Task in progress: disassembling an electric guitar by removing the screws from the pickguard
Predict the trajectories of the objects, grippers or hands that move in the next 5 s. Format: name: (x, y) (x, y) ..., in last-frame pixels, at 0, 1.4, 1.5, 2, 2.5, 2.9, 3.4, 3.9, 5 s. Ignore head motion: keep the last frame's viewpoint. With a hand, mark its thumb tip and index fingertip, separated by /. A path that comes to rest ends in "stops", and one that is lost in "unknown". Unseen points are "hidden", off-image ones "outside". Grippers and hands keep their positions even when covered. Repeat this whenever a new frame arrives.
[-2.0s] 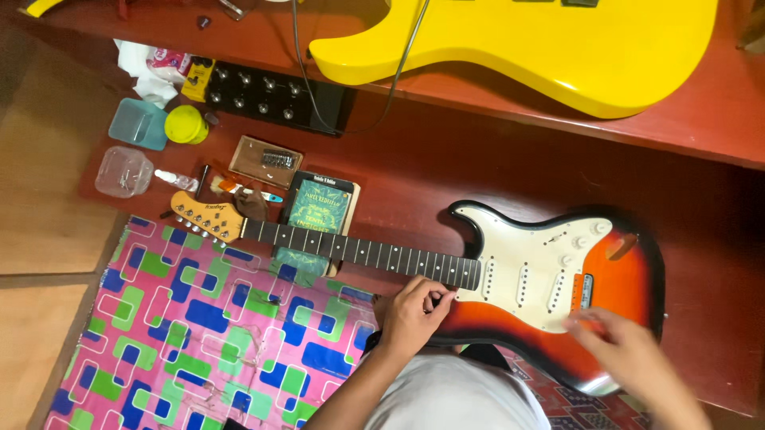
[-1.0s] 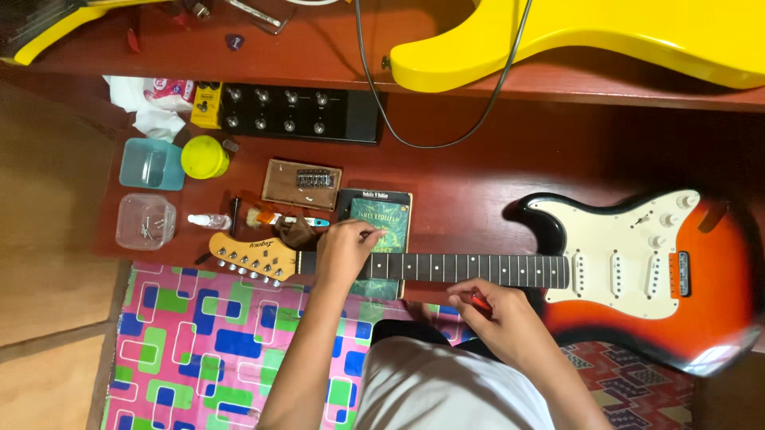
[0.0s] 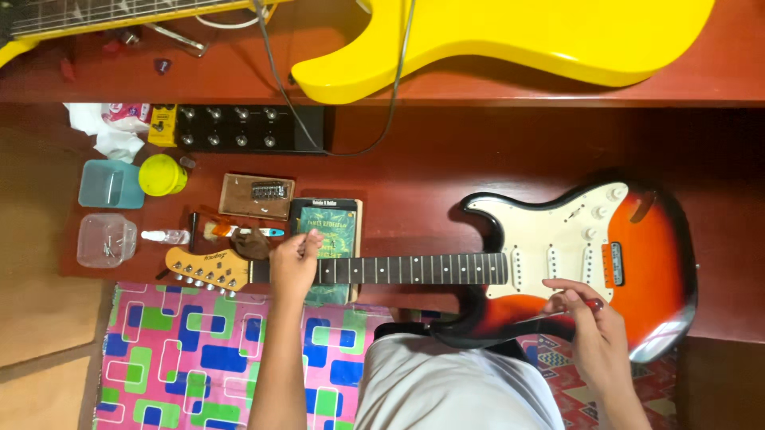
sunburst electric guitar: (518, 268) (506, 279) (518, 282) stops
red-handled screwdriver: (574, 309) (700, 269) (740, 265) (713, 221) (713, 226) (711, 221) (744, 205) (697, 195) (684, 205)
left hand: (317, 232)/(324, 239) (536, 291)/(514, 249) (549, 284)/(526, 247) (631, 224)/(609, 188) (630, 234)/(610, 194) (631, 231)/(625, 194) (759, 200)/outside (753, 197)/(752, 183) (763, 208)/(763, 194)
right hand: (570, 292)/(544, 288) (678, 261)/(697, 269) (715, 258)/(707, 247) (727, 203)/(696, 221) (720, 210)/(693, 226) (715, 207)/(690, 224) (696, 202)/(690, 177) (667, 211)/(668, 193) (650, 199)/(639, 184)

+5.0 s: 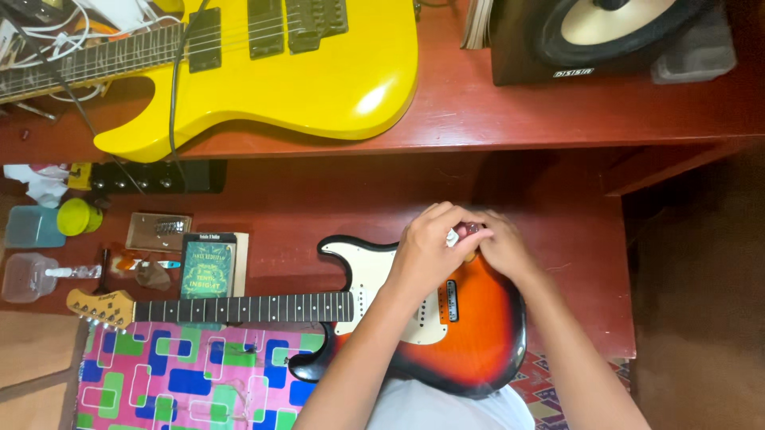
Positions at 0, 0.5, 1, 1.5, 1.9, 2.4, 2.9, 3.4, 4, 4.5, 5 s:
red-handled screwdriver: (471, 229) (469, 236) (473, 244) (485, 236) (492, 237) (487, 237) (486, 238) (486, 239) (484, 232) (483, 226) (482, 223)
left hand: (485, 234)/(482, 222) (480, 242)/(479, 230) (491, 248)/(470, 243) (469, 232)/(464, 222) (448, 254)/(454, 242) (447, 253)/(454, 242) (447, 252)/(455, 242) (447, 252)/(454, 241) (447, 251)/(453, 239) (454, 246)/(460, 238) (454, 246)/(459, 238)
right hand: (473, 221)/(467, 207) (481, 237)/(470, 225) (462, 250)/(472, 231) (475, 237)/(474, 231) (488, 233)/(486, 232) (485, 232)/(485, 231) (485, 233)/(485, 233) (485, 234)/(483, 233) (475, 231)/(480, 215) (472, 222)/(477, 210) (471, 216)/(481, 206)

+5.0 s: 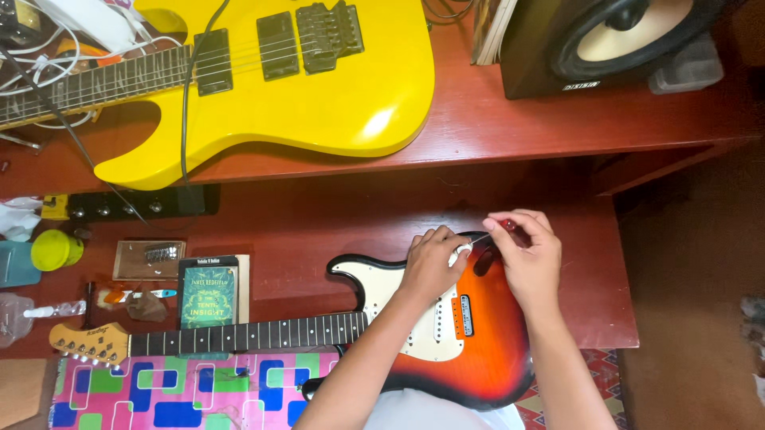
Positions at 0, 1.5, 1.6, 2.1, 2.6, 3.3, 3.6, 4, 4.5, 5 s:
red-handled screwdriver: (498, 229) (495, 216) (498, 215) (529, 220) (338, 322) (215, 301) (230, 299) (238, 299) (160, 313) (84, 350)
small pickguard screw: hidden hidden hidden hidden (324, 323) hidden hidden hidden (159, 312) hidden
left hand: (465, 253)/(468, 244) (468, 244)/(464, 241) (468, 243)/(464, 242) (474, 246)/(465, 246) (325, 322)/(328, 311) (147, 309)/(151, 295) (155, 312)/(150, 310) (155, 306)/(157, 308) (139, 300)/(173, 277) (55, 332)/(65, 322)
right hand: (486, 223)/(496, 213) (482, 209)/(496, 198) (486, 209)/(492, 202) (531, 209)/(529, 197) (323, 334)/(321, 331) (202, 316)/(209, 298) (222, 306)/(226, 299) (227, 304)/(231, 296) (150, 327)/(154, 320) (81, 357)/(74, 345)

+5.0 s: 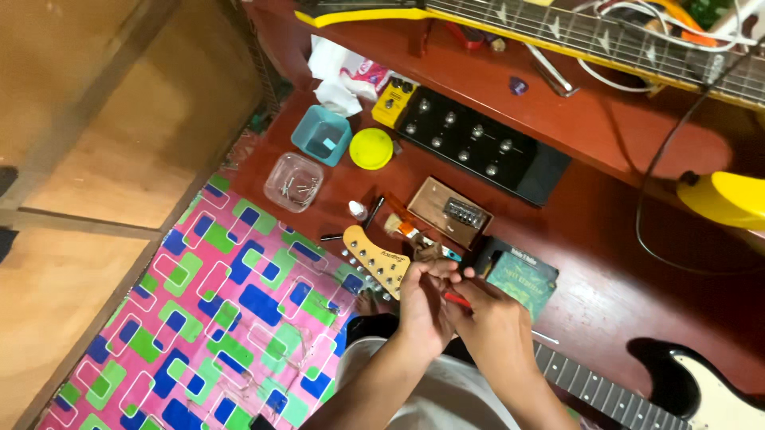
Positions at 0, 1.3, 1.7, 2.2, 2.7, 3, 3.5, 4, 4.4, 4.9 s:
red-handled screwdriver: (460, 301) hidden hidden (474, 426) outside outside outside outside outside outside
left hand: (438, 264)/(455, 262) (296, 169)/(308, 172) (285, 165)/(300, 165) (446, 361)/(445, 376) outside outside outside outside outside outside
right hand: (454, 306)/(450, 288) (301, 177)/(306, 188) (272, 160)/(276, 169) (475, 387)/(438, 380) outside outside outside outside outside outside

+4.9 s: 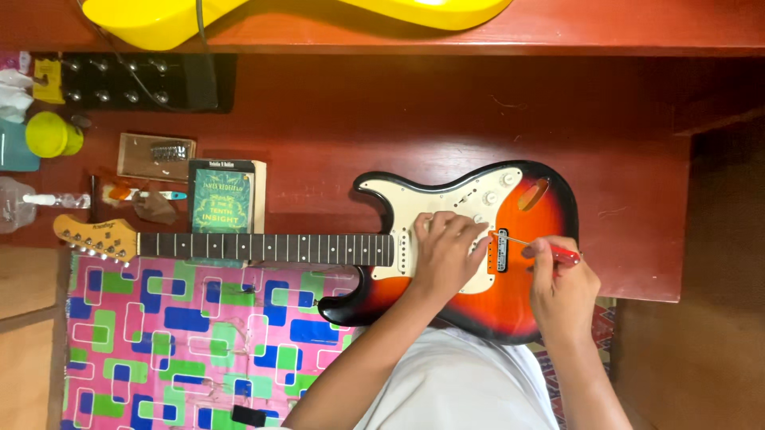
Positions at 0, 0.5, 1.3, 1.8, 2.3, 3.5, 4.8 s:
red-handled screwdriver: (544, 248) (549, 246) (556, 218) (526, 215) (543, 224) (537, 233) (539, 222)
left hand: (485, 237)/(483, 230) (494, 232)/(490, 232) (549, 230)/(566, 201) (551, 220)/(526, 216) (560, 235)/(552, 219) (573, 244)/(553, 223) (552, 234)/(559, 223)
right hand: (544, 238)/(534, 247) (544, 239)/(536, 247) (533, 221)/(532, 215) (529, 236)/(534, 209) (535, 233)/(526, 220) (532, 243)/(523, 223) (531, 239)/(541, 211)

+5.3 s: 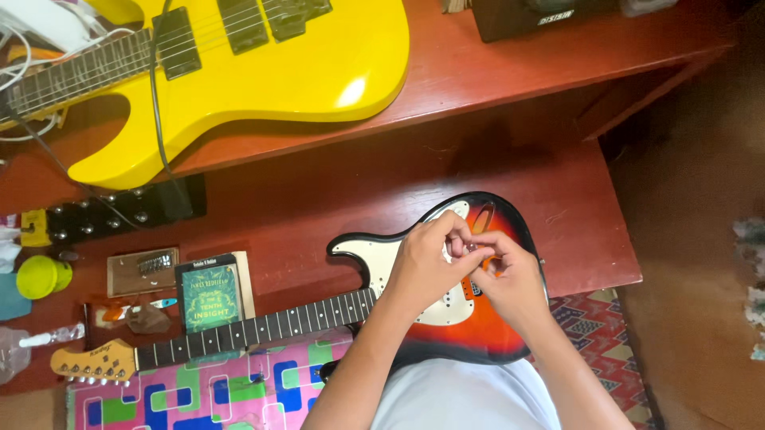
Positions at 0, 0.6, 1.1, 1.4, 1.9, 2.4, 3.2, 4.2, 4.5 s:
red-handled screwdriver: (470, 247) (479, 237) (479, 239) (483, 233) (477, 233) (481, 241) (482, 232) (535, 216) (427, 252)
small pickguard screw: hidden hidden hidden hidden (457, 255) hidden hidden (428, 275) (285, 310)
left hand: (482, 254)/(471, 240) (468, 244)/(469, 235) (452, 263)/(455, 260) (455, 262)/(454, 260) (456, 260)/(455, 258) (456, 261)/(456, 259) (457, 261)/(456, 258) (448, 270)/(444, 268) (298, 295)/(298, 294)
right hand: (471, 260)/(469, 238) (482, 246)/(475, 224) (469, 241)/(470, 218) (466, 239)/(471, 220) (468, 236)/(473, 216) (475, 247)/(475, 225) (475, 233)/(471, 215) (544, 201)/(531, 196) (439, 229)/(430, 229)

